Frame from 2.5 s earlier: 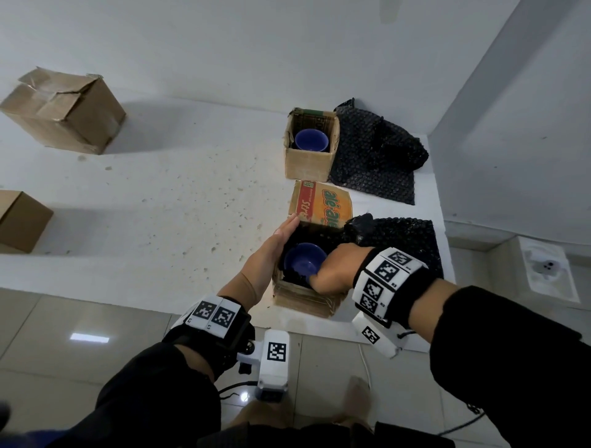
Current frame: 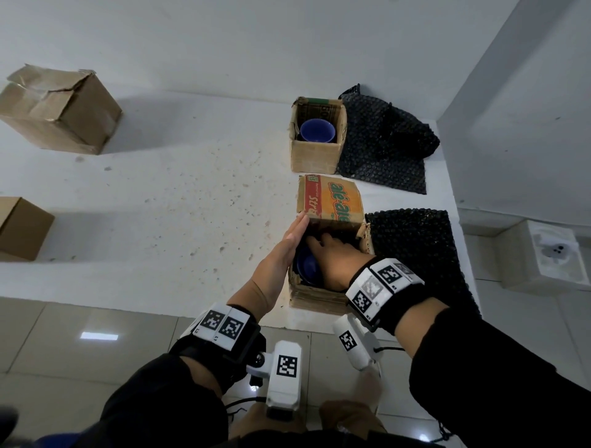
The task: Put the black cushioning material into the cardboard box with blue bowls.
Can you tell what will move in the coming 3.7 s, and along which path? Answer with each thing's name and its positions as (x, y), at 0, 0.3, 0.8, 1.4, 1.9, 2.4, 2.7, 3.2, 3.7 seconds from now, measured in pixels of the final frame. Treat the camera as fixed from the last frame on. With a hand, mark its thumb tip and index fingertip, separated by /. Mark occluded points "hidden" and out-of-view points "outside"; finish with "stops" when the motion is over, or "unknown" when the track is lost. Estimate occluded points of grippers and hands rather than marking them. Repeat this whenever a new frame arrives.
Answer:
small black cushioning piece: (338, 236) (339, 234) (331, 236) (320, 235) (320, 235) (320, 235) (320, 235) hidden hidden
rectangular black bubble wrap sheet: (420, 251) (420, 251) (420, 251) (420, 251) (423, 264) (426, 260) (438, 227) (342, 255) (326, 264)
right hand: (315, 278)/(306, 239) (315, 280)/(308, 239) (295, 257)/(300, 245) (340, 261)/(335, 229) (440, 258)/(455, 226) (441, 249)/(439, 248) (446, 215)/(441, 212) (374, 229)/(399, 251) (330, 263)/(330, 219)

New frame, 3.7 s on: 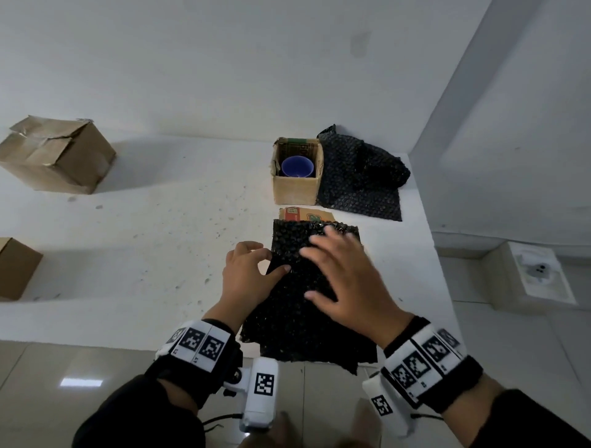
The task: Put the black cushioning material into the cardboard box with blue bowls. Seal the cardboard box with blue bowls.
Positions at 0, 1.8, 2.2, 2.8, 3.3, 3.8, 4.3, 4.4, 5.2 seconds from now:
cardboard box with orange printed flap: (303, 216) hidden (307, 293) stops
rectangular black bubble wrap sheet: (305, 291) (307, 279) (306, 282) (300, 280) (300, 278) (297, 277) (306, 283) (306, 283) hidden
right hand: (306, 290)/(305, 248) (281, 303)/(283, 271) (322, 297)/(288, 266) (305, 289)/(292, 269) (294, 305)/(297, 264) (283, 306)/(286, 264) (330, 238)/(341, 213) (330, 236)/(351, 215) (350, 294)/(327, 277)

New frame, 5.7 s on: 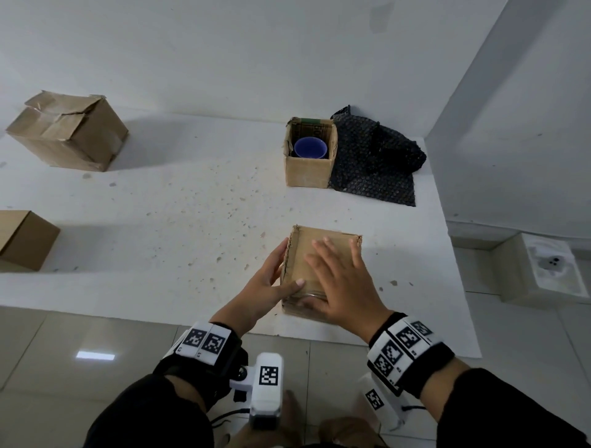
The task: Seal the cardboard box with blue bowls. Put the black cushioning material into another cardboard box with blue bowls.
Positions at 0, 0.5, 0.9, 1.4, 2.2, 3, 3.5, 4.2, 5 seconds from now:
crumpled black cushioning wad: (399, 152) (399, 152) (399, 152) (399, 152) (399, 152) (379, 155) (369, 109) (308, 137) (302, 139)
left hand: (305, 280)/(289, 239) (307, 280)/(290, 239) (306, 282)/(290, 239) (299, 274)/(292, 238) (356, 155)/(356, 139) (374, 166)/(372, 149) (354, 113)/(361, 106) (285, 113)/(293, 120) (283, 119)/(294, 112)
right hand: (296, 298)/(309, 264) (313, 324)/(303, 260) (318, 316)/(309, 267) (313, 306)/(298, 276) (378, 179)/(374, 168) (390, 157)/(382, 149) (384, 110)/(374, 101) (314, 144)/(318, 145) (315, 137)/(309, 131)

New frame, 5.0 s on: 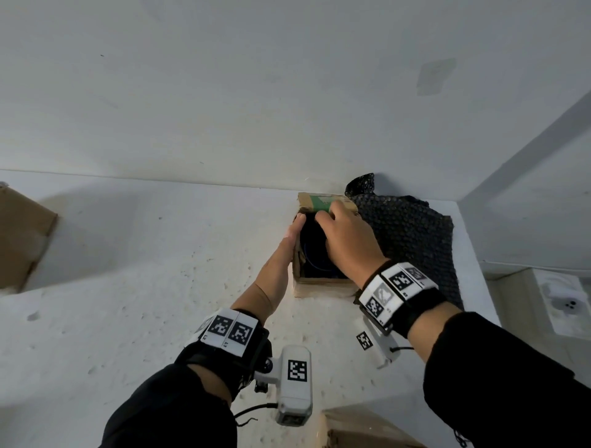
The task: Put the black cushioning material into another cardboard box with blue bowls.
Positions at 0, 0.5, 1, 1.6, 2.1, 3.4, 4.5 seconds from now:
crumpled black cushioning wad: (314, 233) (324, 225) (331, 226) (315, 231) hidden hidden hidden
gray-black bubble wrap sheet: (409, 240) (409, 240) (409, 240) (409, 240) (399, 258) (431, 223) (316, 244)
left hand: (294, 229)/(308, 214) (297, 222)/(304, 214) (294, 226)/(308, 211) (291, 229)/(304, 214) (359, 244)/(351, 211) (433, 214)/(450, 203) (301, 227)/(302, 210)
right hand: (334, 235)/(324, 225) (303, 242)/(303, 229) (313, 256)/(313, 228) (306, 236)/(307, 236) (401, 245)/(394, 222) (477, 212)/(453, 211) (333, 261)/(330, 251)

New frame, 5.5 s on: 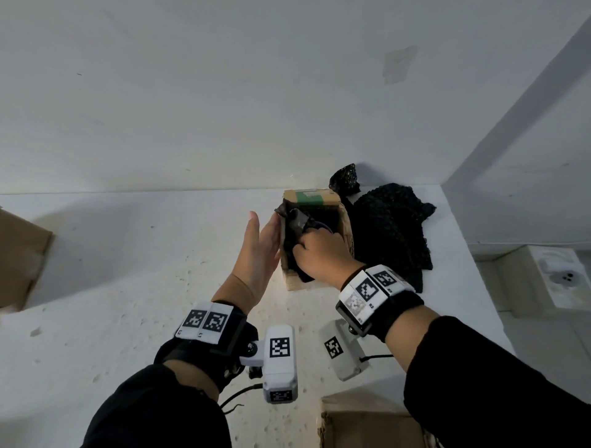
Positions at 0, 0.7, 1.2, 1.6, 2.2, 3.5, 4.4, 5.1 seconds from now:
gray-black bubble wrap sheet: (301, 233) (298, 247) (305, 262) (295, 266) (302, 266) hidden hidden hidden
crumpled black bubble wrap piece: (392, 222) (392, 222) (392, 222) (392, 222) (392, 222) (392, 222) (395, 218) (419, 167)
left hand: (256, 212)/(285, 212) (265, 213)/(296, 211) (264, 218)/(298, 217) (265, 218)/(297, 218) (269, 221)/(300, 221) (306, 211)/(294, 196) (388, 233)/(386, 203) (398, 155)/(402, 148)
right hand: (298, 243)/(302, 257) (291, 259)/(295, 256) (300, 259)/(301, 252) (299, 269)/(299, 277) (308, 260)/(305, 260) (341, 220)/(331, 225) (403, 214)/(396, 207) (438, 145)/(438, 138)

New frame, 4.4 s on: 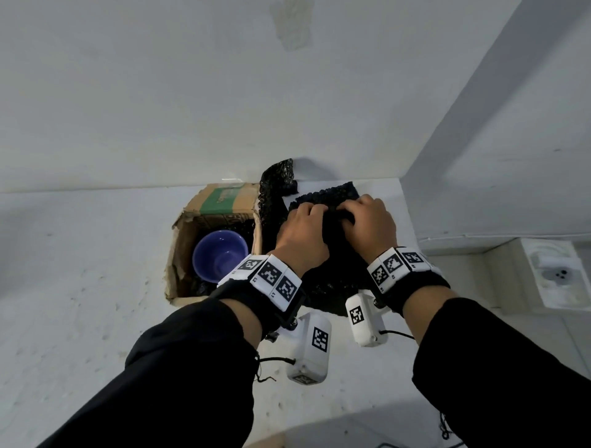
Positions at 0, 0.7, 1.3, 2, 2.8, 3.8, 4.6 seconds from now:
crumpled black bubble wrap piece: (333, 222) (322, 165) (178, 201) (197, 227) (203, 246) (214, 227) hidden
left hand: (322, 241)/(323, 204) (298, 150)/(302, 139) (166, 200)/(159, 180) (128, 220)/(170, 214) (135, 231)/(180, 222) (147, 236)/(181, 223) (233, 202)/(229, 167)
right hand: (345, 217)/(339, 208) (348, 136)/(347, 125) (230, 187)/(204, 181) (192, 253)/(197, 241) (201, 245)/(206, 247) (190, 251)/(204, 240) (277, 197)/(264, 174)

